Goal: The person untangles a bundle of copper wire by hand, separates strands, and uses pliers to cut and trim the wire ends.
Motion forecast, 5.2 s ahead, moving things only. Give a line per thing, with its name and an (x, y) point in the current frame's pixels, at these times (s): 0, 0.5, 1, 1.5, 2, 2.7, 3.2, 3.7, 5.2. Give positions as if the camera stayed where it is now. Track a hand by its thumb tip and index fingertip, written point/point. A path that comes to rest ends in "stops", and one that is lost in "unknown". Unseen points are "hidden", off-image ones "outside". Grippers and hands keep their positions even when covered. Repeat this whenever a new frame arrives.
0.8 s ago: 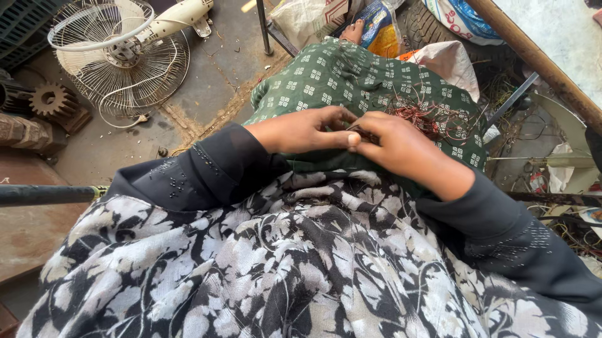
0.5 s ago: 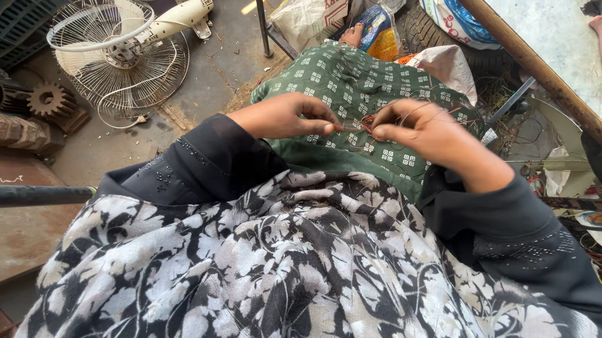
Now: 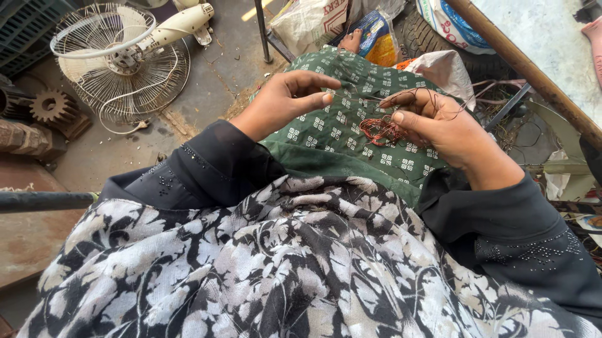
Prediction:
thin copper wire strand: (395, 101) (406, 95) (389, 108) (389, 122) (399, 105) (377, 126) (362, 112) (403, 133) (381, 110)
left hand: (328, 98)/(336, 89) (332, 104)/(336, 103) (348, 127)/(359, 103) (370, 112)/(388, 89) (374, 126)/(382, 92) (390, 140)/(400, 104) (358, 89)/(378, 55) (383, 160)/(414, 107) (377, 111)/(366, 130)
right hand: (396, 117)/(387, 109) (406, 103)/(398, 105) (390, 115)/(375, 119) (373, 133)/(364, 125) (390, 104)/(381, 103) (367, 139)/(350, 132) (362, 147)/(358, 130) (385, 134)/(370, 124) (391, 121)/(395, 103)

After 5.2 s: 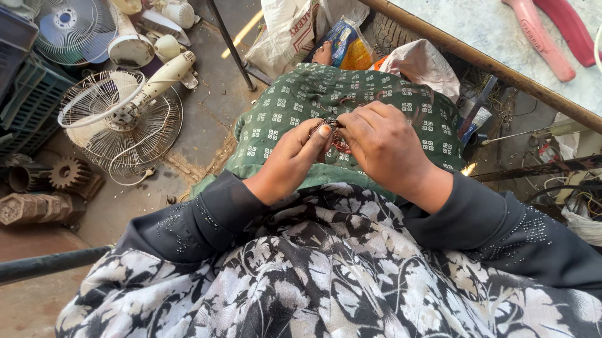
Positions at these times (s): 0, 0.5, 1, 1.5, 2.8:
thin copper wire strand: (332, 127) (311, 120) (277, 109) (276, 105) (319, 154)
left hand: (328, 129)/(325, 147) (315, 120)/(305, 116) (300, 106)/(288, 118) (303, 112)/(286, 109) (324, 169)/(324, 158)
right hand: (343, 135)/(341, 118) (357, 135)/(331, 114) (381, 113)/(374, 104) (414, 127)/(402, 121) (391, 127)/(381, 128)

